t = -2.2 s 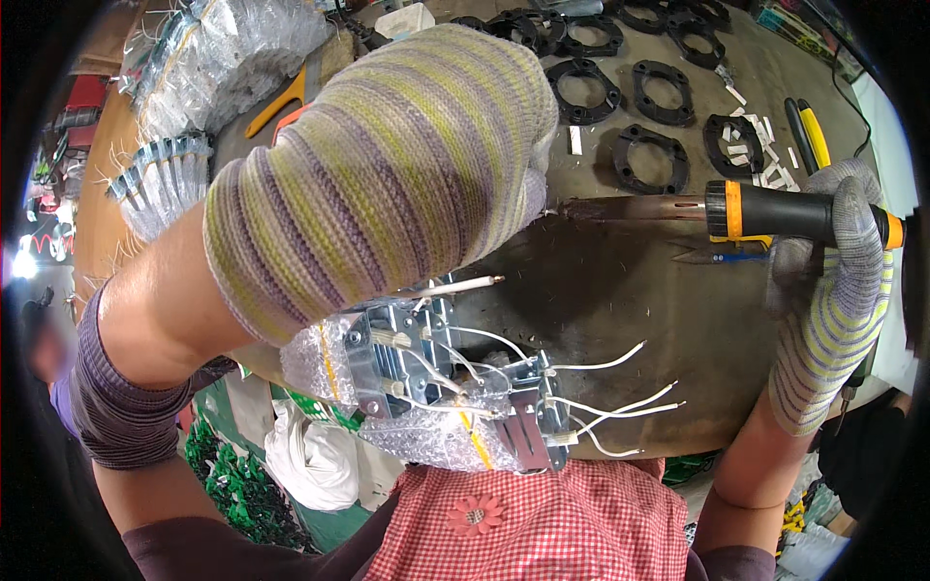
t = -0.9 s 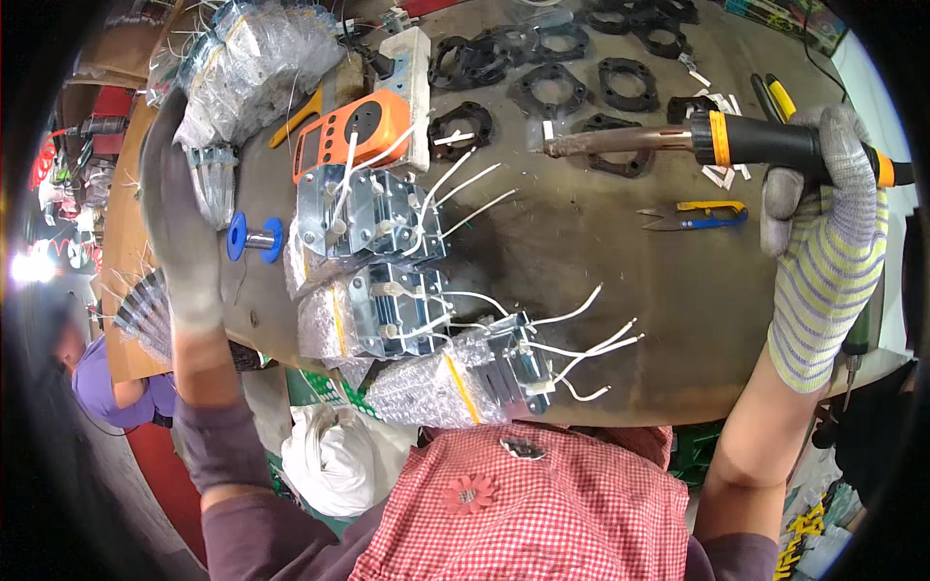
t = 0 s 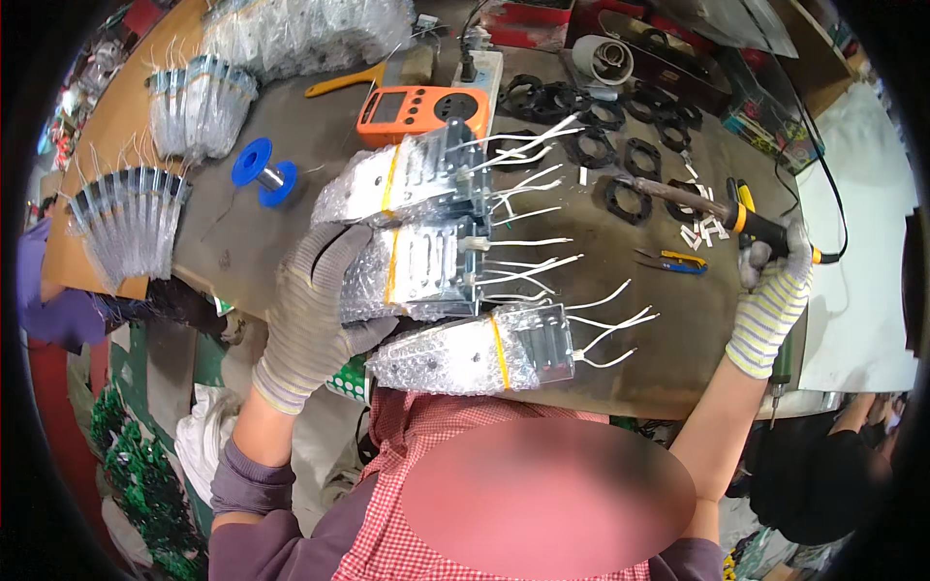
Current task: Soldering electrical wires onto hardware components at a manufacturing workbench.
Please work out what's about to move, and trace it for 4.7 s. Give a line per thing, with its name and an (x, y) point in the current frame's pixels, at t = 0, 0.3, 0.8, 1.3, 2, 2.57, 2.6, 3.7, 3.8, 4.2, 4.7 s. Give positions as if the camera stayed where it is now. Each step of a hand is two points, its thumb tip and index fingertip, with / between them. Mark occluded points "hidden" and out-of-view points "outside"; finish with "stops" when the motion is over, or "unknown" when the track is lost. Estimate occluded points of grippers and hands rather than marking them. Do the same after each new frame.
black and orange soldering iron: (745, 221) (752, 250) (698, 258) (698, 252) (667, 85) (649, 91) (656, 96) (645, 89) stops
thin bubble-wrapped bundle of wired metal parts: (477, 353) (477, 353) (477, 353) (477, 353) (477, 353) (524, 347) (528, 352) (232, 106) (248, 111) (241, 118) (241, 118)
bubble-wrapped bundle of wired metal parts: (407, 272) (415, 270) (418, 272) (417, 272) (399, 272) (389, 280) (389, 280) (389, 280) (389, 280) (389, 280) (420, 278)
left hand: (385, 320)/(364, 233) (391, 312)/(370, 229) (394, 318)/(372, 234) (393, 316)/(370, 232) (383, 322)/(348, 258) (494, 373)/(502, 315) (491, 368)/(502, 313) (239, 127)/(215, 118) (252, 121)/(228, 110) (238, 196)/(246, 175) (409, 333)/(373, 234)
right hand: (802, 220)/(776, 222) (815, 240)/(793, 246) (775, 220)/(752, 235) (770, 221)/(748, 238) (671, 110)/(676, 86) (674, 119)/(674, 88) (686, 125)/(687, 97) (696, 337)/(703, 312) (700, 337)/(707, 312) (694, 341)/(699, 322) (688, 342)/(694, 325)

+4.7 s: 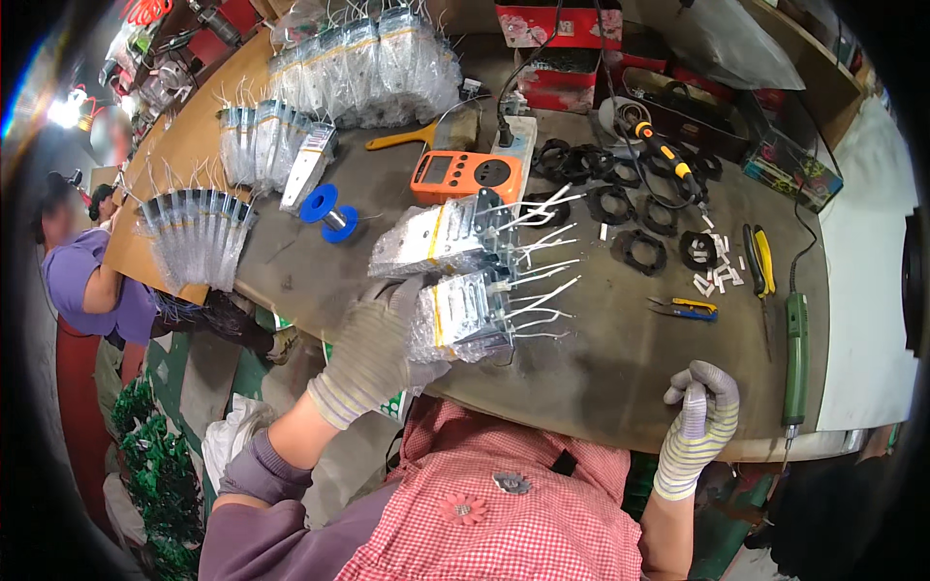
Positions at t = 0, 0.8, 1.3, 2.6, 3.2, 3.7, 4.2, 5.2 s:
bubble-wrapped bundle of wired metal parts: (453, 317) (269, 137) (298, 146) (276, 150) stops
bubble-wrapped bundle of wired metal parts: (439, 237) (439, 237) (439, 237) (396, 191) (329, 142) (332, 141) (305, 158) (305, 158)
flat bubble-wrapped wired metal part: hidden (448, 284) (448, 284) (448, 284) (448, 284) (448, 284) (466, 277) (319, 152)
left hand: (442, 364)/(417, 277) (291, 169)/(246, 150) (309, 169)/(259, 139) (408, 248)/(374, 169) (338, 179)/(308, 130) (340, 170)/(322, 102) (468, 309)/(478, 247) (321, 202)/(306, 167)
right hand: (694, 383)/(700, 367) (699, 380)/(703, 362) (696, 383)/(703, 360) (698, 381)/(699, 365) (698, 382)/(700, 368) (701, 384)/(704, 369) (698, 379)/(700, 365) (772, 320)/(772, 303)

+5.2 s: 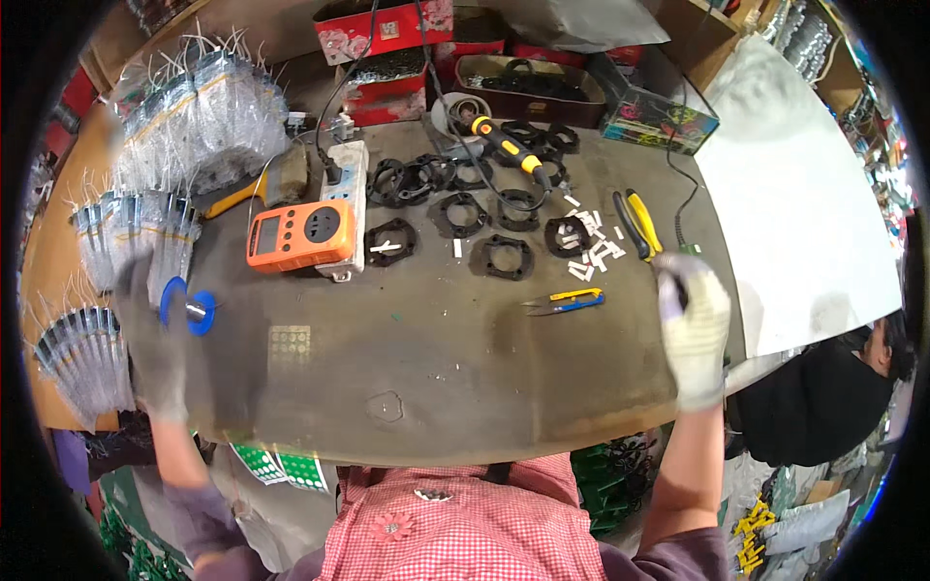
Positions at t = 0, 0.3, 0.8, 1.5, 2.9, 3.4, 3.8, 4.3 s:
yellow-handled brush: (247, 192) (247, 192) (247, 192) (247, 137) (618, 434) (588, 266) (659, 416) (653, 452)
left hand: (175, 294)/(151, 259) (317, 434)/(289, 398) (336, 431)/(316, 402) (211, 172)/(205, 171) (274, 393)/(279, 381) (360, 417)/(363, 409) (361, 415)/(360, 407) (352, 408)/(355, 392)
right hand: (663, 279)/(659, 265) (663, 121)/(659, 112) (628, 76)/(625, 69) (690, 136)/(677, 117) (607, 421)/(619, 408) (610, 261)/(602, 248) (644, 402)/(662, 383) (641, 457)/(672, 436)

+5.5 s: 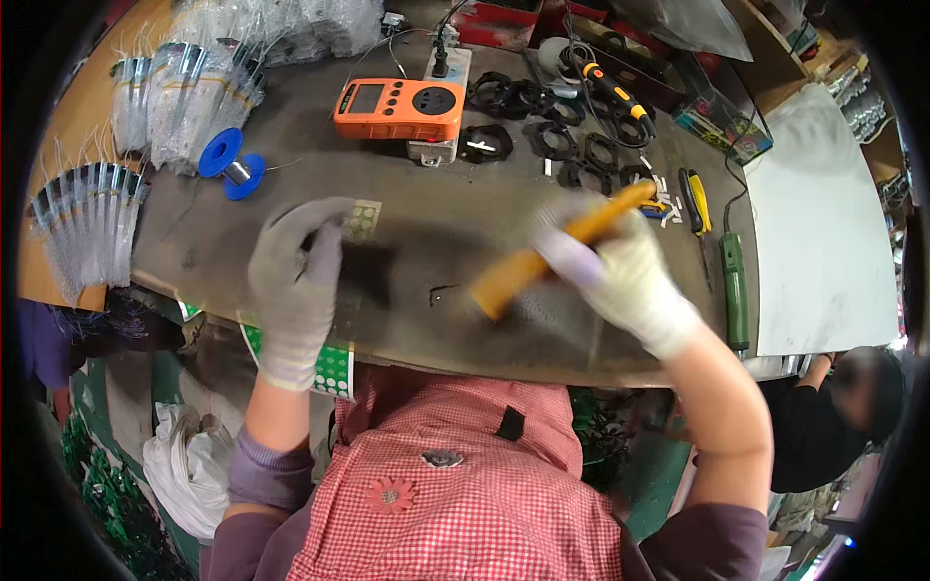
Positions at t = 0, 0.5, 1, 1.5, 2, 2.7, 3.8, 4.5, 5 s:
yellow-handled brush: (530, 264) (771, 207) (699, 194) (707, 168) stops
bubble-wrapped metal parts with white leads: (55, 229) (55, 229) (55, 229) (67, 219) (68, 209) (46, 213) (468, 308) (415, 299) (415, 299)
left hand: (333, 233)/(342, 214) (455, 325)/(475, 310) (315, 312)/(312, 279) (88, 231)/(59, 242) (87, 226)/(54, 224) (65, 240)/(44, 226) (540, 338)/(519, 193) (585, 323)/(584, 301) (584, 339)/(586, 283)
right hand: (548, 281)/(556, 258) (778, 208)/(778, 204) (708, 155)/(702, 140) (641, 256)/(626, 237) (633, 285)/(618, 265) (645, 312)/(640, 296) (607, 362)/(609, 331) (606, 320)/(617, 306) (671, 282)/(679, 276)

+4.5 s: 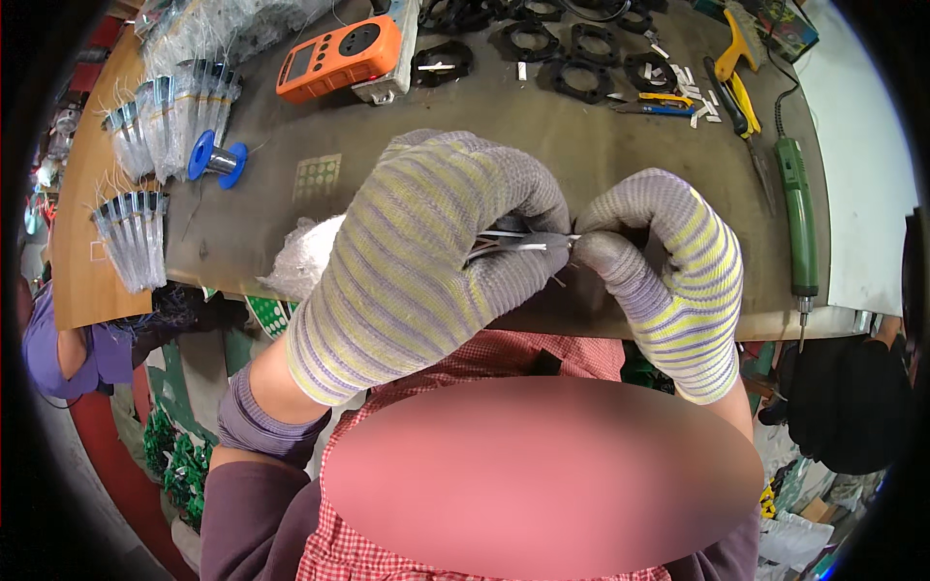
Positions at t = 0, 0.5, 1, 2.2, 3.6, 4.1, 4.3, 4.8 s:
left hand: (546, 258)/(535, 228) (540, 281)/(530, 202) (506, 303)/(518, 282) (485, 132)/(502, 128) (539, 196)/(509, 202) (490, 179)/(483, 155) (517, 250)/(528, 207) (522, 227)/(516, 204)
right hand: (581, 251)/(599, 231) (686, 193)/(695, 183) (587, 352)/(605, 319) (509, 230)/(522, 219) (582, 197)/(586, 183) (576, 263)/(585, 254) (575, 248)/(585, 240) (571, 244)/(584, 221)

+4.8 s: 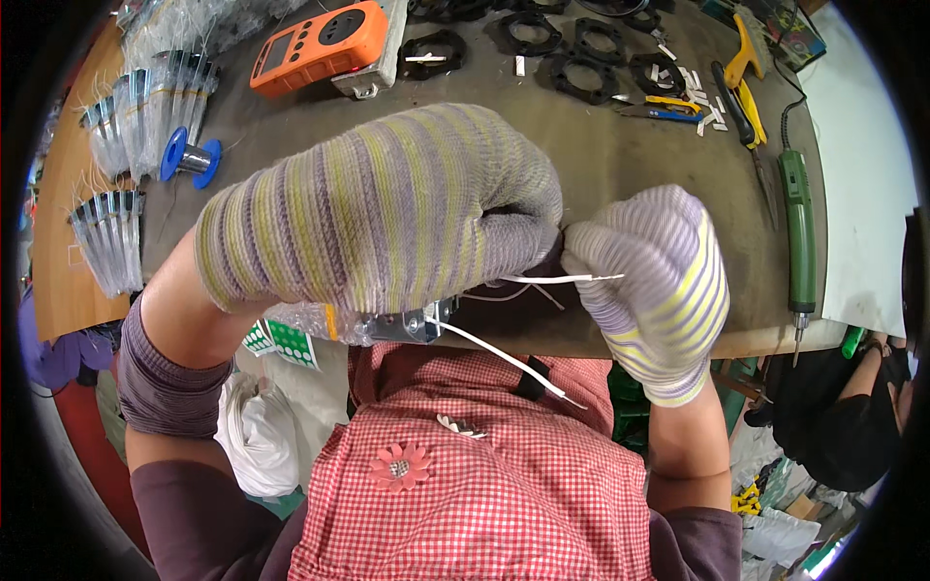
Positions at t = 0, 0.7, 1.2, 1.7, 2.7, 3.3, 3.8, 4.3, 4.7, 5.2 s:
blue and yellow thread snips: (667, 109) (667, 109) (667, 109) (667, 109) (667, 109) (667, 109) (667, 109) (638, 142) (602, 182) (588, 197)
left hand: (519, 245)/(512, 217) (511, 393)/(540, 364) (493, 331)/(498, 302) (508, 366)/(518, 328) (343, 74)/(365, 62) (537, 254)/(526, 223) (518, 220)/(522, 231) (498, 183)/(507, 182) (529, 205)/(524, 194) (537, 197)/(534, 184)
right hand: (571, 262)/(587, 239) (566, 299)/(578, 283) (630, 294)/(629, 275) (556, 361)/(566, 341) (568, 273)/(578, 262) (563, 249)/(575, 238) (649, 158)/(657, 139) (653, 105)/(673, 91) (625, 167)/(597, 189) (605, 191)/(578, 203)

